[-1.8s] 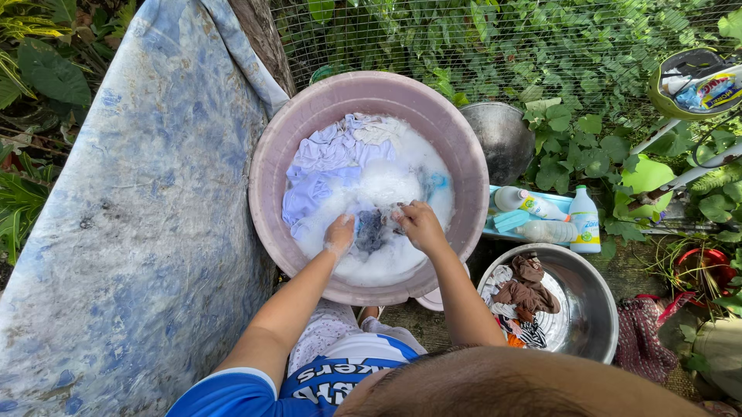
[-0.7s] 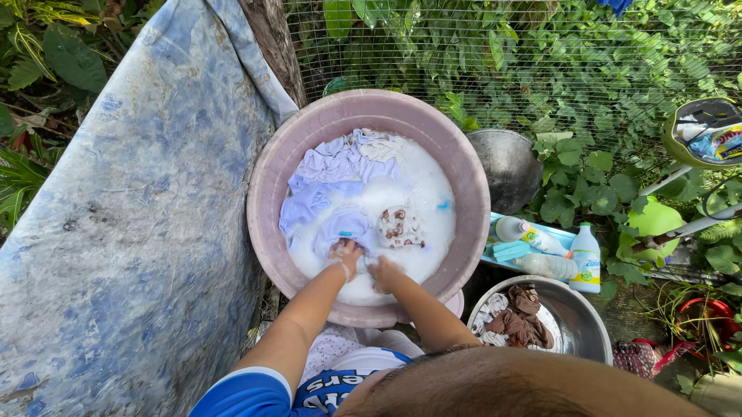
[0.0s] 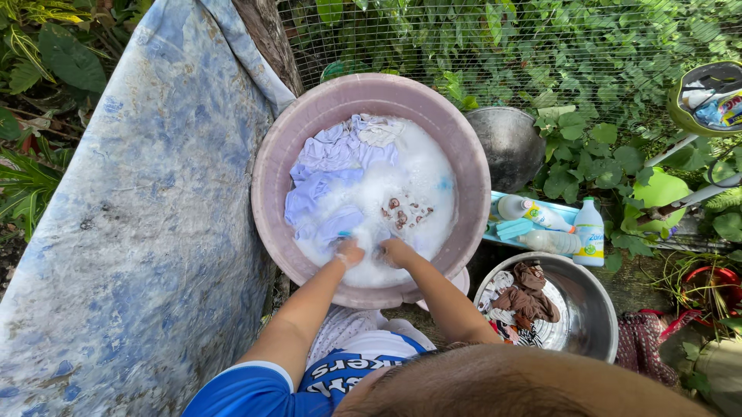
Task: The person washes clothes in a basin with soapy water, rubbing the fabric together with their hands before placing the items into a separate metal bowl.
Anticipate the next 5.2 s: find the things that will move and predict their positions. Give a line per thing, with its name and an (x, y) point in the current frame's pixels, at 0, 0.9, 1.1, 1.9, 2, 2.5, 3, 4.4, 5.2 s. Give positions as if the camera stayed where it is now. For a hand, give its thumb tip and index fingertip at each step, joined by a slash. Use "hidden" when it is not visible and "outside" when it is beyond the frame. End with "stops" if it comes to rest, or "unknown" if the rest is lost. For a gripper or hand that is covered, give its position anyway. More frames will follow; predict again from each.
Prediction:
gray-blue underwear: (380, 246) (343, 195) (343, 196) (332, 212) (328, 208) (361, 200) (351, 207) (355, 230) (357, 237)
left hand: (362, 252)/(358, 247) (331, 170)/(344, 173) (341, 171)/(351, 178) (366, 198)/(357, 199) (359, 190)/(345, 191) (330, 208)/(324, 198) (333, 191)/(323, 189) (357, 253)/(347, 247) (372, 202)/(360, 204)
right hand: (378, 255)/(385, 251) (346, 163)/(348, 161) (356, 169)/(348, 185) (379, 181)/(372, 181) (372, 175)/(363, 179) (388, 238)/(407, 223) (393, 211)/(399, 206) (369, 243)/(370, 237) (362, 199)/(364, 189)

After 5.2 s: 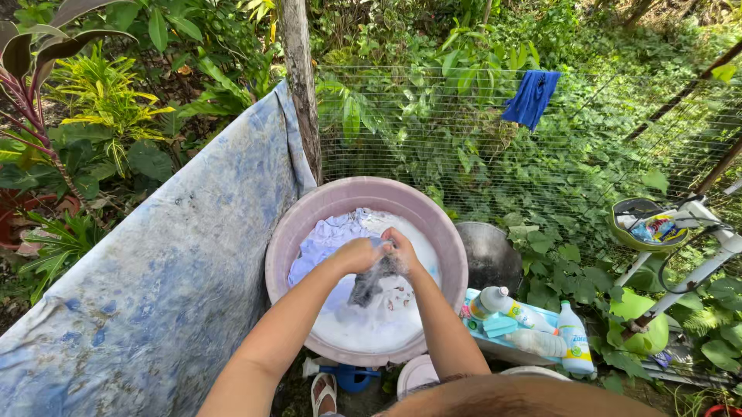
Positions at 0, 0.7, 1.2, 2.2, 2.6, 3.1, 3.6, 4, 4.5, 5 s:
gray-blue underwear: (371, 278) (360, 273) (375, 272) (363, 293) (378, 294) (363, 274) (375, 269) (374, 271) (376, 277) (361, 295)
left hand: (384, 251)/(373, 259) (361, 243)/(373, 247) (373, 246)/(382, 255) (373, 266)/(365, 265) (381, 255)/(387, 262) (370, 253)/(379, 257) (364, 248)/(373, 249) (347, 244)/(358, 246) (348, 244)/(351, 249) (342, 252)/(347, 259)
right hand: (376, 250)/(377, 245) (363, 241)/(362, 253) (401, 243)/(388, 259) (391, 293)/(392, 294) (392, 255)/(379, 259) (353, 257)/(360, 249) (379, 235)/(366, 256) (422, 245)/(417, 261) (421, 275)/(420, 284) (414, 286)/(415, 283)

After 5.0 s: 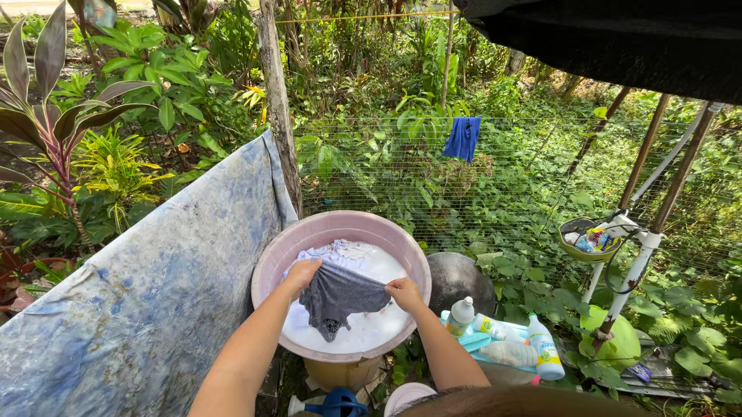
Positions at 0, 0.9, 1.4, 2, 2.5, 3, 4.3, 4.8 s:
gray-blue underwear: (339, 297) (344, 277) (351, 327) (349, 322) (353, 263) (366, 292) (363, 293) (367, 313)
left hand: (322, 259)/(326, 266) (326, 266)/(321, 258) (357, 321)/(353, 328) (366, 323)/(366, 333) (328, 253)/(344, 259) (361, 278)/(366, 281) (354, 275)/(362, 276) (374, 301)/(377, 305)
right hand: (383, 286)/(385, 285) (387, 254)/(387, 255) (369, 314)/(372, 309) (354, 302)/(358, 299) (377, 255)/(372, 251) (378, 257)/(374, 273) (372, 291)/(376, 304) (381, 266)/(376, 277)

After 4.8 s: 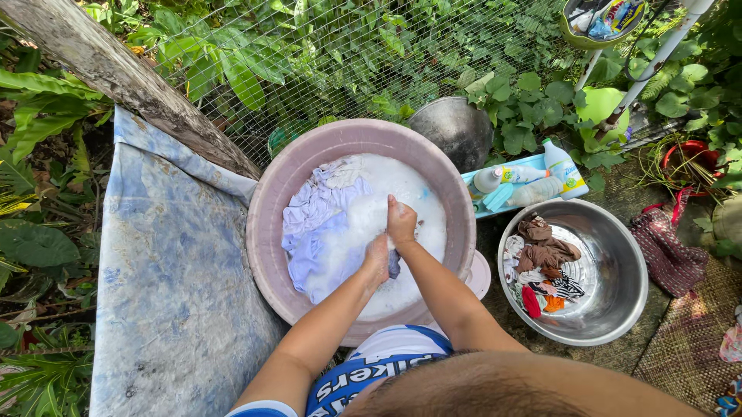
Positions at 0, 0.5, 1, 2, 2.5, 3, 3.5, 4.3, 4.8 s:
gray-blue underwear: (392, 257) (368, 236) (370, 229) (368, 259) (375, 280) (353, 249) (362, 259) (394, 252) (374, 234)
left hand: (388, 233)/(393, 235) (352, 232)/(354, 221) (361, 222)/(376, 218) (346, 253)/(355, 249) (393, 281)/(399, 281) (349, 243)/(351, 247) (343, 249)/(360, 243) (362, 225)/(377, 223) (363, 216)/(376, 218)
right hand: (385, 202)/(384, 214) (383, 218)/(395, 220) (343, 227)/(355, 213) (406, 219)/(406, 232) (393, 259)/(401, 258) (402, 251)/(408, 254) (384, 228)/(376, 240) (334, 245)/(352, 248) (346, 231)/(359, 240)

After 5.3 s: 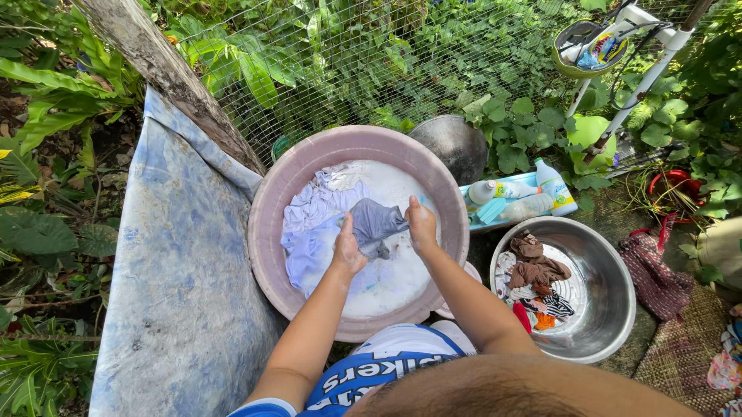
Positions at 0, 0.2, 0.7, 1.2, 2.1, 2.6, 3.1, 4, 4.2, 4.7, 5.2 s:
gray-blue underwear: (376, 226) (372, 226) (374, 229) (378, 236) (367, 226) (364, 238) (350, 249) (358, 249) (358, 253) (359, 246) (379, 254)
left hand: (349, 214)/(373, 212) (343, 210)/(370, 206) (347, 211)/(364, 206) (367, 210)/(378, 213) (368, 245)/(369, 230) (364, 252)/(370, 244) (358, 247)/(362, 247) (362, 252)/(367, 250) (364, 254)/(369, 248) (364, 240)/(368, 245) (378, 241)/(389, 243)
right hand: (414, 199)/(407, 217) (406, 210)/(407, 223) (410, 199)/(406, 217) (363, 187)/(372, 206) (393, 210)/(394, 216) (384, 217)/(387, 221) (381, 253)/(379, 244) (410, 238)/(401, 240) (424, 241)/(410, 240) (480, 244)/(460, 265) (391, 229)/(384, 237)

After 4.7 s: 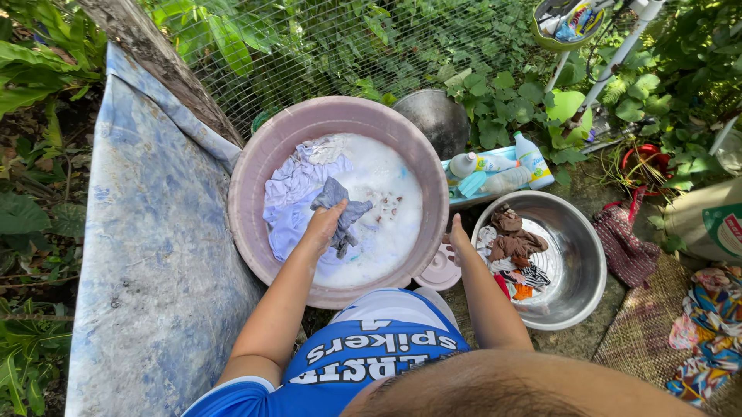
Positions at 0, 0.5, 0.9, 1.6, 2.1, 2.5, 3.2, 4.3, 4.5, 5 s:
gray-blue underwear: (340, 211) (360, 219) (354, 212) (358, 241) (373, 244) (364, 213) (357, 210) (362, 227) stops
left hand: (344, 205)/(348, 210) (358, 204)/(369, 207) (308, 210)/(322, 207) (357, 256)/(356, 261) (371, 237)/(371, 242) (326, 209)/(349, 207) (344, 197)/(350, 200) (346, 210)/(357, 211) (344, 210)/(363, 212) (351, 206)/(361, 208)
right hand: (457, 212)/(438, 234) (371, 195)/(364, 204) (395, 171)/(396, 183) (366, 242)/(368, 241) (371, 242)/(367, 233) (391, 191)/(377, 187) (357, 194)/(358, 211) (364, 224)/(373, 211) (368, 187)/(365, 203) (350, 194)/(360, 211)

